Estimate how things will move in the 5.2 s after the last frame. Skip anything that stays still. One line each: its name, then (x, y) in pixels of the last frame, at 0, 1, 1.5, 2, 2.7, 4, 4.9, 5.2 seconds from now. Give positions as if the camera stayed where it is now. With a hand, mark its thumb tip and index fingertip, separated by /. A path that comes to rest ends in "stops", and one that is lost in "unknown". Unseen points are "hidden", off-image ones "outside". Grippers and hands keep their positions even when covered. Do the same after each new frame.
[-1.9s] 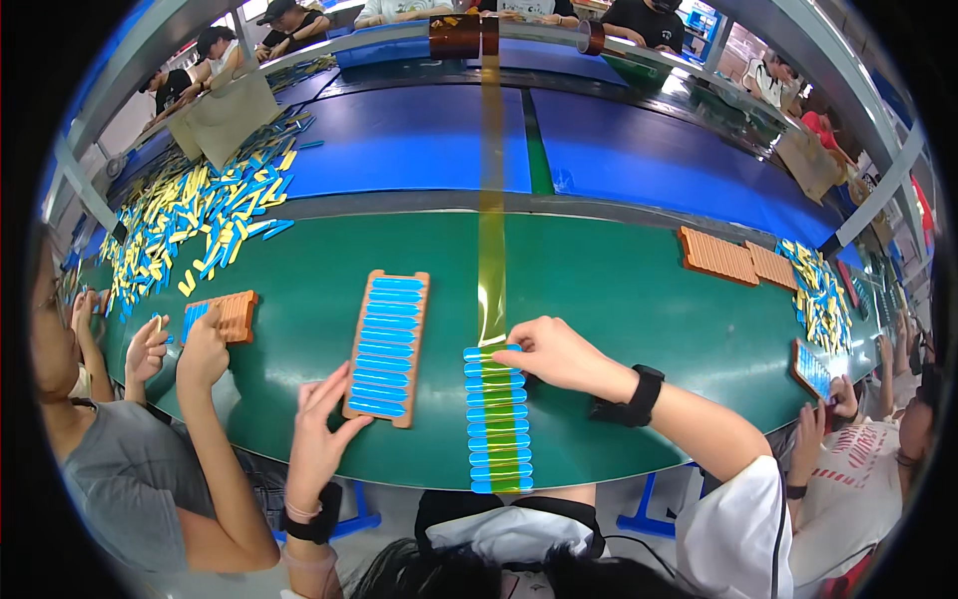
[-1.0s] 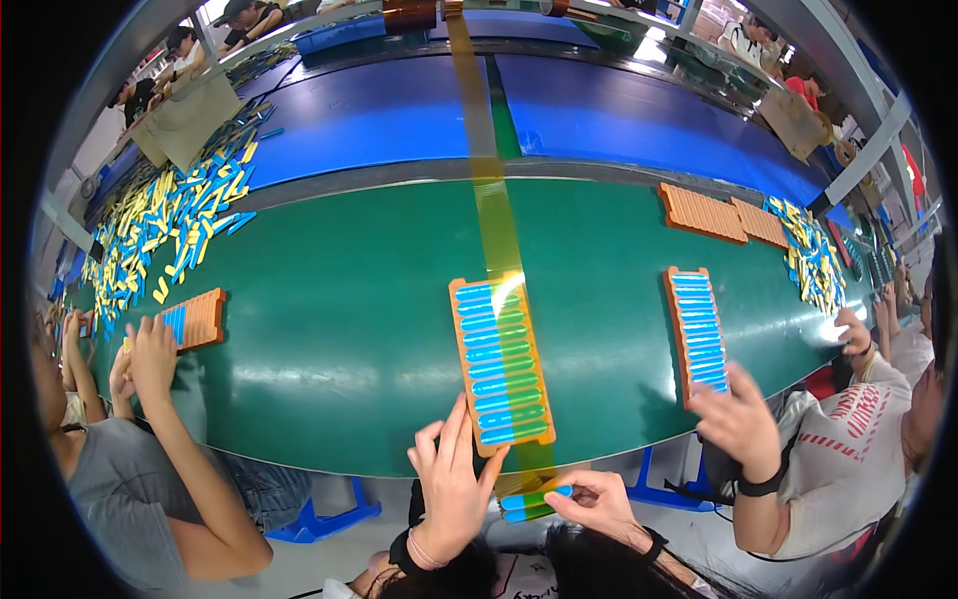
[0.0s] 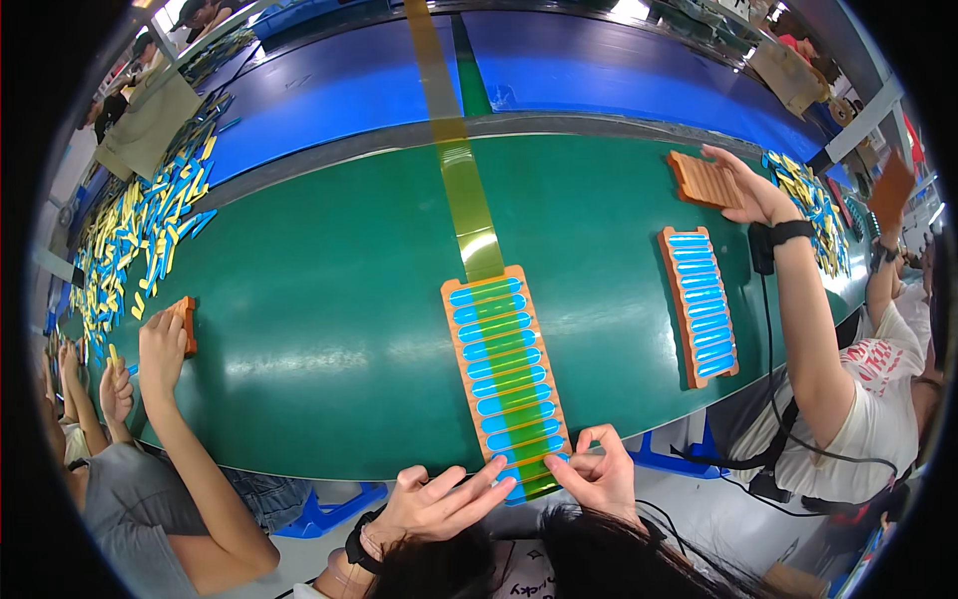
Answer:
orange ridged tray: (504, 371) (504, 371) (504, 371) (504, 371) (490, 386) (286, 199) stops
orange ridged tray: (699, 305) (699, 305) (699, 305) (699, 305) (699, 305) (664, 333) (449, 333) (449, 333)
amber tape strip with blue pieces: (530, 472) (511, 425) (498, 384) (514, 379) (552, 368) (489, 389) (475, 411) (543, 494)
left hand: (485, 488)/(504, 477) (488, 484)/(536, 459) (463, 170)/(476, 185) (469, 208)/(473, 219) (484, 323)/(509, 302) (454, 306)/(465, 308) (468, 375)/(456, 383) (521, 501)/(517, 493)
right hand: (551, 462)/(580, 449) (538, 436)/(561, 409) (524, 445)/(543, 413) (484, 248)/(504, 214) (595, 252)/(569, 259) (649, 421)/(725, 351) (486, 363)/(491, 365) (556, 494)/(557, 485)

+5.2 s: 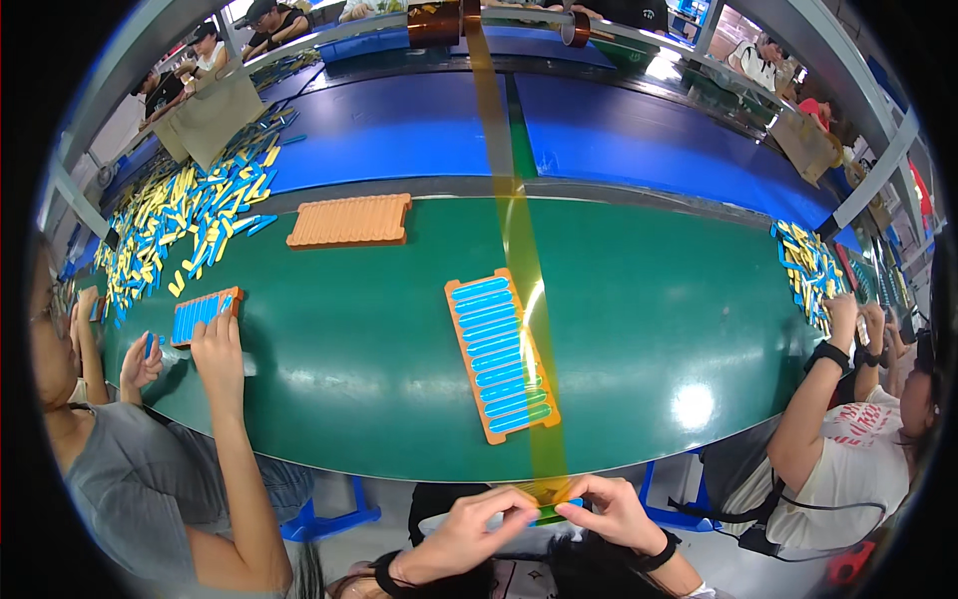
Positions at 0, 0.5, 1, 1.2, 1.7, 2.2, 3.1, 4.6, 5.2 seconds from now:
orange ridged tray: (501, 355) (514, 390) (524, 401) (526, 400) (524, 401) (524, 401) (524, 401) (562, 328) (759, 245)
amber tape strip with blue pieces: (549, 509) (538, 504) (533, 501) (535, 499) (536, 495) (533, 457) (521, 408) (496, 402) (505, 409)
left hand: (529, 512)/(527, 505) (502, 486)/(480, 436) (508, 506)/(488, 452) (509, 505)/(489, 449) (506, 507)/(533, 499) (494, 499)/(538, 486) (506, 220)/(515, 230) (438, 268)/(479, 296) (457, 446)/(431, 395)
right hand: (560, 511)/(562, 504) (557, 496)/(573, 477) (559, 487)/(586, 476) (559, 484)/(587, 476) (557, 483)/(586, 477) (590, 455)/(612, 445) (531, 460)/(554, 439) (567, 372)/(560, 296) (728, 261)/(723, 232)

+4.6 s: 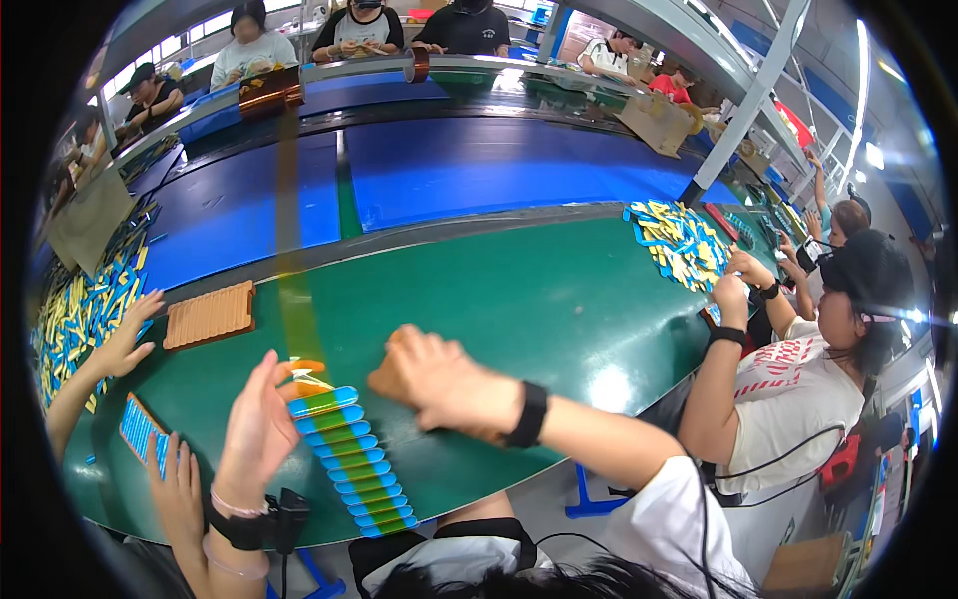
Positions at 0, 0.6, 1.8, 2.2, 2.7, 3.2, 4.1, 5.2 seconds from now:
orange ridged tray: (398, 376) (599, 233) (587, 235) (587, 235) (587, 235) (587, 235) (587, 235) hidden
orange ridged tray: (144, 431) (144, 431) (144, 431) (144, 431) (144, 431) (215, 412) (216, 413) (391, 432)
amber tape strip with blue pieces: (352, 461) (369, 464) (383, 460) (435, 498) (465, 497) (459, 500) (453, 506) (441, 522)
left hand: (266, 351)/(310, 367) (339, 508)/(303, 466) (352, 512)/(323, 478) (353, 510)/(327, 478) (236, 449)/(210, 412) (229, 392)/(196, 351) (243, 480)/(202, 454) (419, 530)/(377, 480)
right hand: (426, 413)/(395, 344) (575, 257)/(563, 230) (393, 382)/(387, 387) (440, 496)/(436, 492) (465, 500)/(460, 493) (463, 500)/(461, 498) (455, 508)/(450, 501) (453, 501)/(466, 486)

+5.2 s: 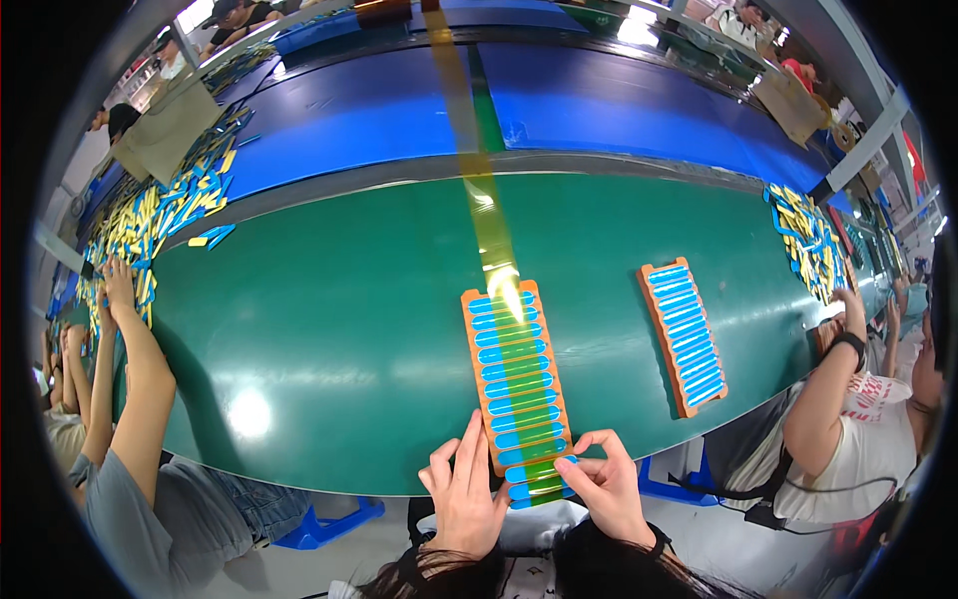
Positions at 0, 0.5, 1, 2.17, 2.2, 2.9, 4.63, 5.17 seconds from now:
orange ridged tray: (515, 376) (518, 371) (517, 367) (508, 387) (509, 387) (508, 391) (508, 391) (460, 356)
amber tape strip with blue pieces: (539, 482) (543, 490) (549, 502) (530, 487) (530, 487) (518, 440) (519, 395) (561, 388)
left hand: (510, 486)/(485, 427) (514, 477)/(479, 420) (508, 469)/(483, 413) (500, 496)/(476, 445) (499, 496)/(476, 444) (483, 498)/(512, 470) (466, 148)/(495, 145) (439, 329)/(466, 308)
right hand: (562, 464)/(579, 450) (557, 476)/(552, 467) (554, 504)/(553, 492) (551, 475)/(575, 461) (551, 473)/(576, 461) (591, 448)/(609, 438) (533, 291)/(526, 302) (605, 283)/(584, 296)

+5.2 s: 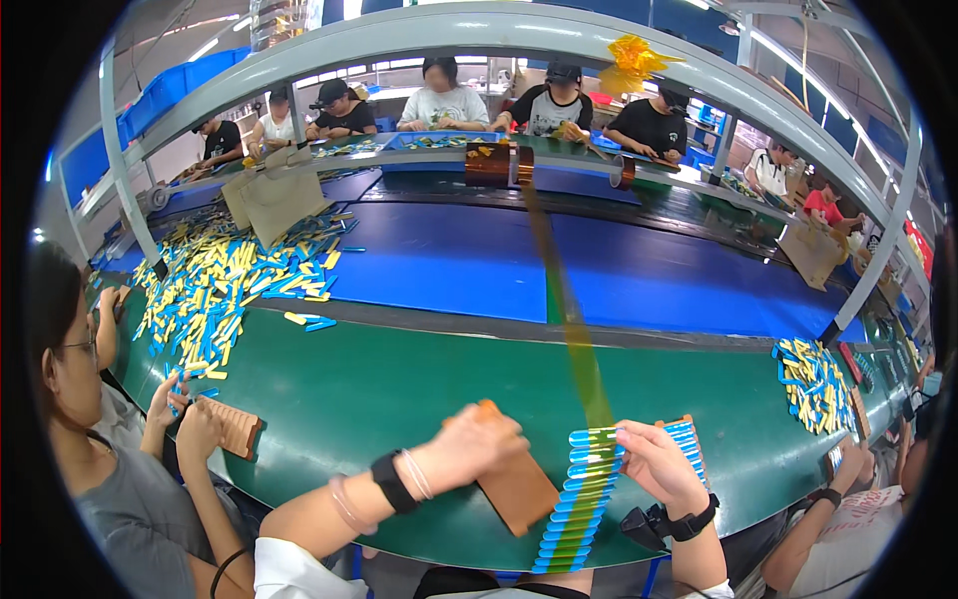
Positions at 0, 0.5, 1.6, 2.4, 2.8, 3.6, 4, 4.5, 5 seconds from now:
orange ridged tray: (506, 473) (378, 347) stops
orange ridged tray: (683, 454) (683, 454) (545, 487) (522, 470) (523, 476) (536, 502) stops
amber tape strip with blue pieces: (581, 499) (549, 508) (458, 512) (543, 583) (547, 586) (538, 583) (540, 575) (536, 524) (532, 504)
left hand: (493, 452)/(517, 440) (409, 377)/(412, 327) (430, 436)/(443, 439) (536, 585)/(535, 580) (513, 545)/(498, 508) (512, 579)/(504, 539) (507, 579)/(543, 569) (512, 569)/(541, 552) (535, 364)/(542, 371)
right hand: (620, 431)/(605, 439) (571, 463)/(553, 448) (520, 554)/(588, 507) (549, 583)/(544, 579) (552, 583)/(553, 577) (557, 574)/(576, 565) (567, 569)/(584, 563) (555, 544)/(570, 532) (545, 537)/(561, 519)

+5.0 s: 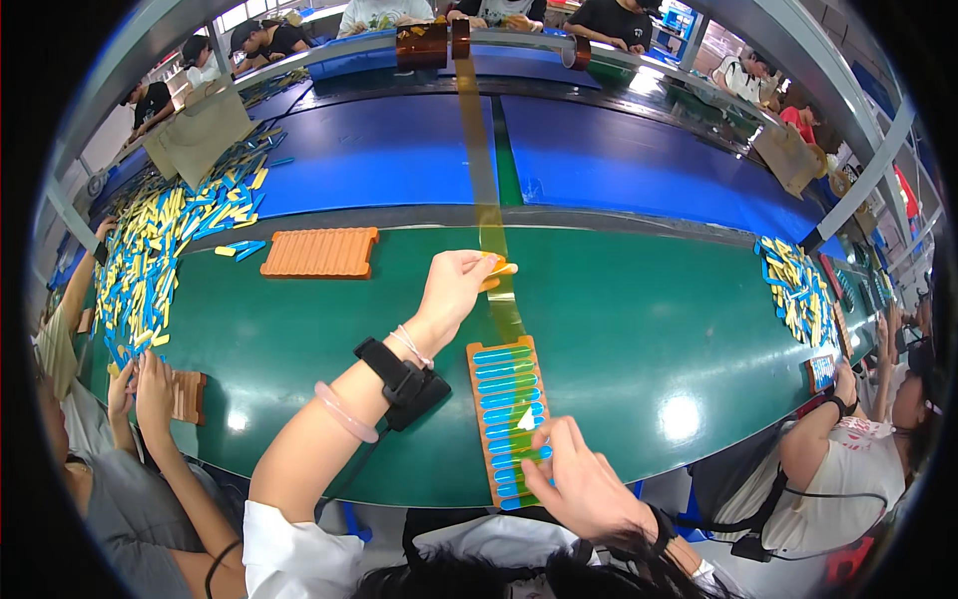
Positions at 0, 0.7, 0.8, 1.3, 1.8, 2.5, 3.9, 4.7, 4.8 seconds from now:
orange ridged tray: (820, 371) (820, 371) (820, 371) (820, 371) (820, 371) (820, 371) (509, 380) stops
orange ridged tray: (509, 419) (509, 419) (509, 419) (509, 379) (703, 274) (743, 275) hidden hidden hidden
amber tape strip with blue pieces: (510, 424) (514, 428) (515, 426) (423, 429) (436, 436) (443, 432) (428, 431) (543, 524) (547, 524)
left hand: (498, 252)/(508, 261) (483, 287)/(481, 263) (486, 269)/(477, 236) (377, 261)/(437, 317) (389, 316)/(430, 342) (402, 341)/(430, 346) (393, 351)/(408, 357) (535, 528)/(533, 526) (517, 519)/(518, 517)
right hand: (529, 464)/(546, 440) (577, 371)/(582, 335) (577, 381)/(581, 340) (467, 407)/(438, 313) (657, 264)/(651, 249) (525, 521)/(508, 484) (497, 466)/(562, 405) (557, 522)/(552, 520) (560, 525)/(557, 521)

